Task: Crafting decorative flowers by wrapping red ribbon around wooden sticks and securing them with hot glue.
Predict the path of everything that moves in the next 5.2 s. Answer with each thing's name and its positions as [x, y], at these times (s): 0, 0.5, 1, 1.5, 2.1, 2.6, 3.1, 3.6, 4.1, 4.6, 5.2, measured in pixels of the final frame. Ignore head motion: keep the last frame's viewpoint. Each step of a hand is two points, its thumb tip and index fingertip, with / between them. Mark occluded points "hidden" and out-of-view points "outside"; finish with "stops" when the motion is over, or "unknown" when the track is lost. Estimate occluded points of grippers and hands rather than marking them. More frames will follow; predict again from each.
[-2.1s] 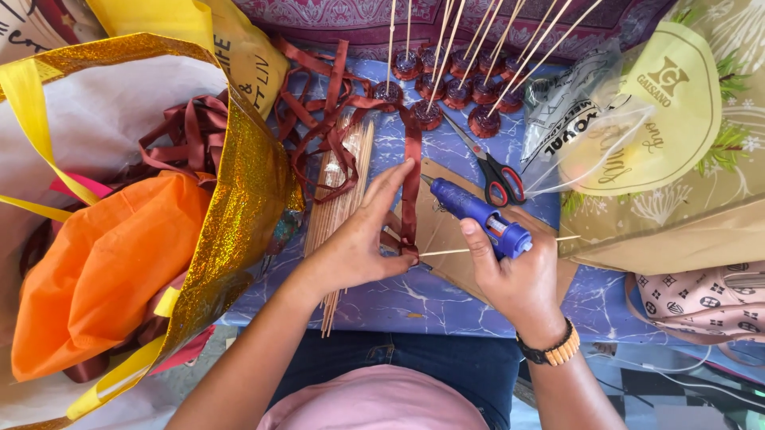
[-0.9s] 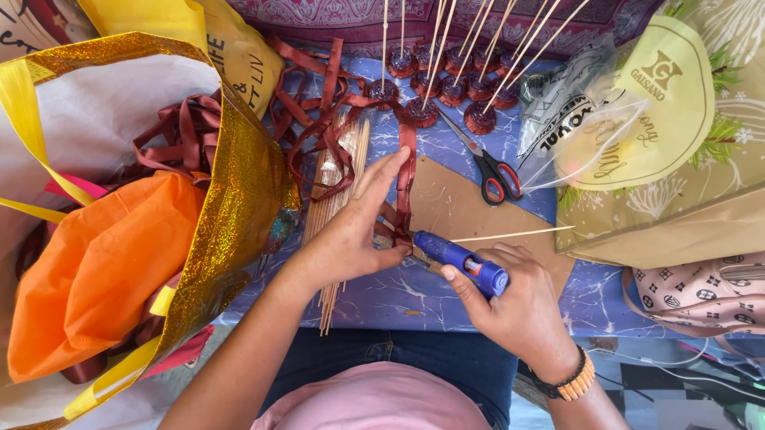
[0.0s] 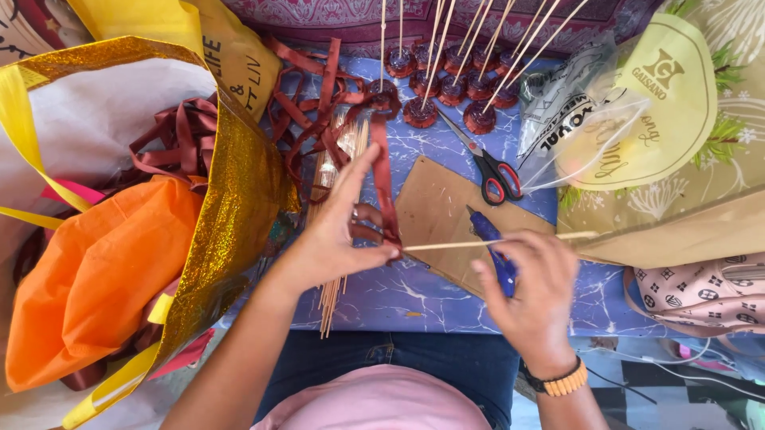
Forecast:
blue hot glue gun: [493, 245] [493, 245] [493, 245] [493, 245] [493, 245] [493, 245] [493, 245] [493, 245] [493, 245] [497, 250] [478, 214]
wooden skewer with ribbon rosette: [478, 244] [506, 248] [509, 247] [525, 233] [534, 217] [540, 223] [545, 225] [538, 227] [484, 213] [475, 217] [458, 259]
dark red satin ribbon: [382, 179] [388, 195] [387, 190] [415, 185] [424, 190] [435, 174] [411, 178] [411, 188] [379, 175] [375, 175] [404, 192]
left hand: [397, 253]/[375, 147] [393, 243]/[382, 161] [383, 205]/[387, 137] [394, 251]/[423, 158] [404, 258]/[433, 171] [426, 257]/[443, 191] [420, 248]/[433, 189] [414, 251]/[419, 158] [393, 238]/[372, 138] [383, 244]/[367, 150] [400, 270]/[409, 186]
right hand: [476, 260]/[495, 249] [419, 268]/[423, 269] [420, 265]/[424, 265] [437, 233]/[432, 237] [449, 226]/[445, 234] [460, 229]/[456, 241] [440, 233]/[444, 235] [435, 238]/[439, 242] [493, 232]/[501, 228] [479, 255]/[490, 260] [469, 210]/[477, 241]

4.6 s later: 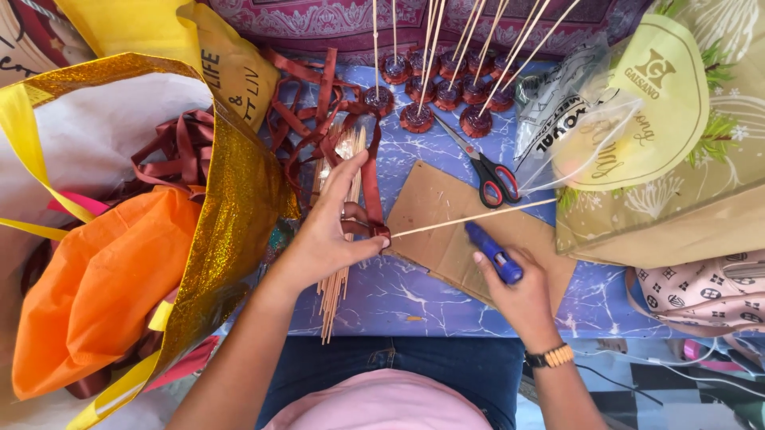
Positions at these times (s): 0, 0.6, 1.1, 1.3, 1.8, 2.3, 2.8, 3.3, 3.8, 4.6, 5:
blue hot glue gun: [494, 251] [473, 213] [456, 210] [452, 222] [442, 256] [457, 260] [473, 235] stops
wooden skewer with ribbon rosette: [471, 219] [455, 260] [448, 258] [446, 259] [455, 256] [457, 237] [462, 217] [497, 247] [501, 255] [509, 236] [518, 235]
dark red satin ribbon: [371, 179] [400, 195] [396, 193] [396, 194] [395, 193] [378, 190] [361, 184] [385, 206] [382, 210] [403, 188] [408, 195]
left hand: [380, 247]/[362, 155] [398, 273]/[405, 189] [394, 272]/[401, 189] [394, 271]/[399, 187] [395, 269]/[400, 182] [382, 253]/[379, 165] [377, 242]/[356, 154] [397, 271]/[377, 191] [364, 193]/[384, 169] [389, 236]/[417, 165] [393, 260]/[421, 180]
right hand: [478, 257]/[489, 262] [465, 211]/[473, 242] [448, 211]/[464, 240] [440, 223]/[456, 245] [430, 261]/[452, 276] [448, 266]/[480, 290] [485, 259]/[515, 244] [415, 265]/[413, 258] [416, 277]/[417, 279] [421, 240]/[419, 249] [427, 234]/[424, 241]

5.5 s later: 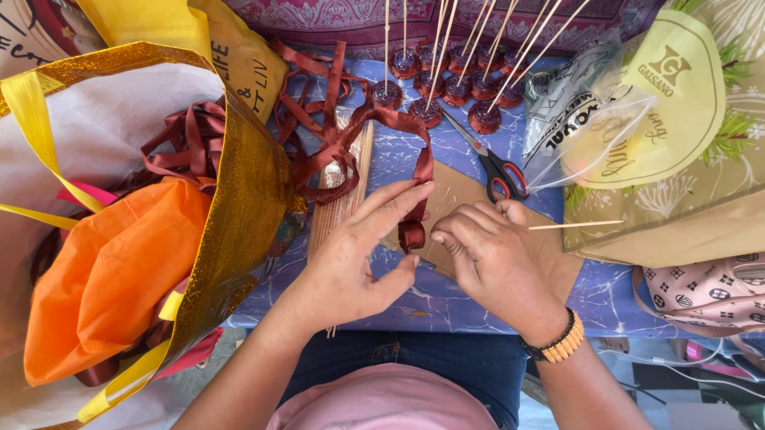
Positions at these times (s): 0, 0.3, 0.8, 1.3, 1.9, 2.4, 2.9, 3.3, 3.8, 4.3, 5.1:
wooden skewer with ribbon rosette: [527, 228] [533, 229] [539, 225] [529, 211] [492, 204] [497, 200] [527, 208] [504, 232] [460, 266] [454, 277] [469, 283]
dark red satin ribbon: [423, 173] [428, 180] [418, 178] [427, 180] [420, 204] [424, 206] [407, 188] [399, 201] [428, 177] [411, 164] [397, 240]
left hand: [411, 257]/[431, 186] [421, 256]/[434, 200] [418, 250]/[425, 191] [428, 250]/[433, 192] [436, 250]/[436, 183] [440, 245]/[443, 186] [404, 214]/[408, 168] [402, 252]/[410, 182] [382, 281]/[403, 226] [375, 305]/[391, 253] [398, 321]/[423, 262]
right hand: [438, 232]/[441, 242] [445, 233]/[445, 245] [434, 235]/[443, 244] [438, 234]/[442, 245] [448, 236]/[455, 229] [455, 238]/[464, 238] [445, 228]/[437, 227] [424, 248]/[415, 244] [465, 79]/[453, 46] [437, 47]/[438, 41] [383, 216]/[388, 202]

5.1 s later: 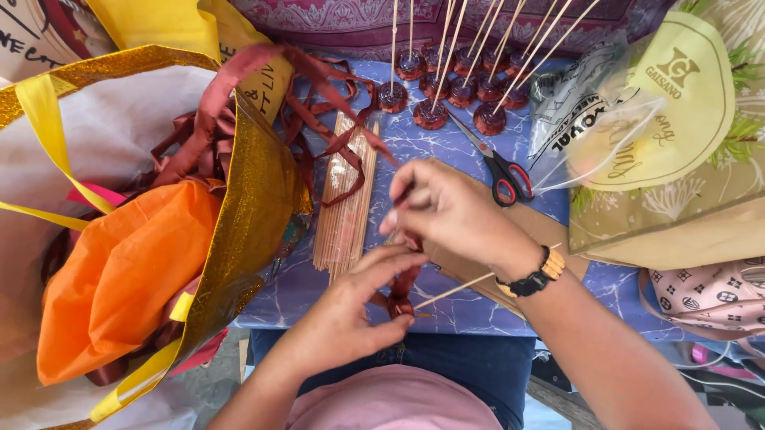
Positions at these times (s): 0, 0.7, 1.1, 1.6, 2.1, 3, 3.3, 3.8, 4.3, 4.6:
blue hot glue gun: [504, 256] [504, 256] [504, 256] [504, 256] [504, 256] [500, 250] [513, 264] [475, 222] [464, 215] [460, 240]
wooden skewer with ribbon rosette: [476, 282] [497, 303] [484, 291] [486, 284] [477, 291] [435, 150] [461, 189] [488, 213] stops
dark red satin ribbon: [404, 239] [409, 182] [423, 235] [430, 205] [405, 216] [343, 183] [366, 182] [405, 194] stops
left hand: [405, 319]/[430, 260] [418, 336]/[447, 283] [410, 326]/[438, 270] [412, 322]/[434, 259] [401, 340]/[419, 269] [359, 222]/[331, 161] [387, 241]/[360, 164] [415, 275]/[403, 193] stops
right hand: [389, 215]/[394, 201] outside/[367, 70] [395, 221]/[424, 210] [430, 143]/[438, 156] [402, 138]/[404, 175] [479, 278]/[498, 253] [504, 274]/[508, 276] [470, 222]/[480, 242] [458, 219]/[473, 234] [452, 242]/[471, 261]

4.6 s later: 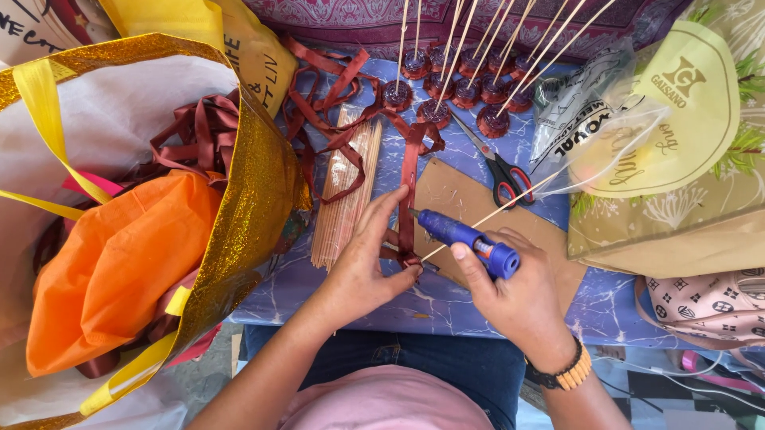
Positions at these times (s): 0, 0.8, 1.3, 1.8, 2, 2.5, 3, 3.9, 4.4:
blue hot glue gun: [469, 241] [488, 270] [526, 269] stops
wooden skewer with ribbon rosette: [490, 216] [469, 202] [488, 214] [508, 239] [508, 244] [529, 238] [534, 235] [539, 234] [534, 225]
dark red satin ribbon: [408, 193] [389, 183] [398, 187] [401, 207] [400, 212] [418, 186] [427, 190] [427, 176] [422, 181]
left hand: [413, 273]/[405, 189] [400, 250]/[390, 169] [405, 261]/[396, 174] [391, 228]/[391, 170] [393, 194]/[411, 162] [405, 201]/[435, 146] [408, 239]/[442, 169] [417, 249]/[440, 185] [423, 256]/[437, 200]
right hand: [458, 244]/[476, 263] [480, 278]/[483, 288] [465, 270]/[473, 248] [428, 273]/[426, 270] [429, 280]/[426, 280] [439, 243]/[437, 248] [449, 232]/[441, 238] [441, 235]/[441, 235] [440, 235]/[442, 244]

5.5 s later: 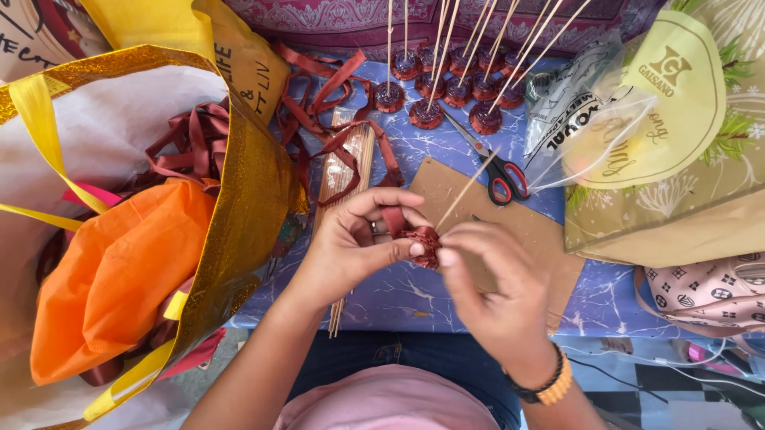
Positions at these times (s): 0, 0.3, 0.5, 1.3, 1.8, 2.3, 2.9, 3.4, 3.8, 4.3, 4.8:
blue hot glue gun: [514, 260] [514, 260] [514, 260] [514, 260] [514, 260] [514, 260] [514, 260] [519, 264] [480, 203] [475, 196] [469, 224]
wooden skewer with ribbon rosette: [464, 192] [444, 210] [439, 176] [514, 176] [511, 232] [515, 231] [481, 211] [485, 205] [472, 215] [464, 212] [482, 212]
dark red satin ribbon: [393, 191] [389, 177] [388, 173] [388, 184] [398, 205] [399, 193] [379, 187] [385, 187] [406, 185] stops
left hand: [419, 248]/[422, 203] [416, 225]/[419, 195] [402, 211]/[419, 188] [408, 254]/[420, 196] [385, 210]/[408, 183] [405, 246]/[407, 158] [387, 239]/[378, 155] [392, 237]/[383, 156] [407, 242]/[406, 164] [405, 241]/[409, 159] [410, 243]/[411, 156]
right hand: [444, 252]/[441, 246] [439, 243]/[445, 230] [434, 244]/[442, 235] [431, 240]/[429, 224] [420, 251]/[417, 256] [424, 244]/[424, 244] [534, 272]/[549, 235] [506, 275]/[514, 282] [475, 214]/[488, 233] [468, 206]/[488, 233] [462, 234]/[483, 256]

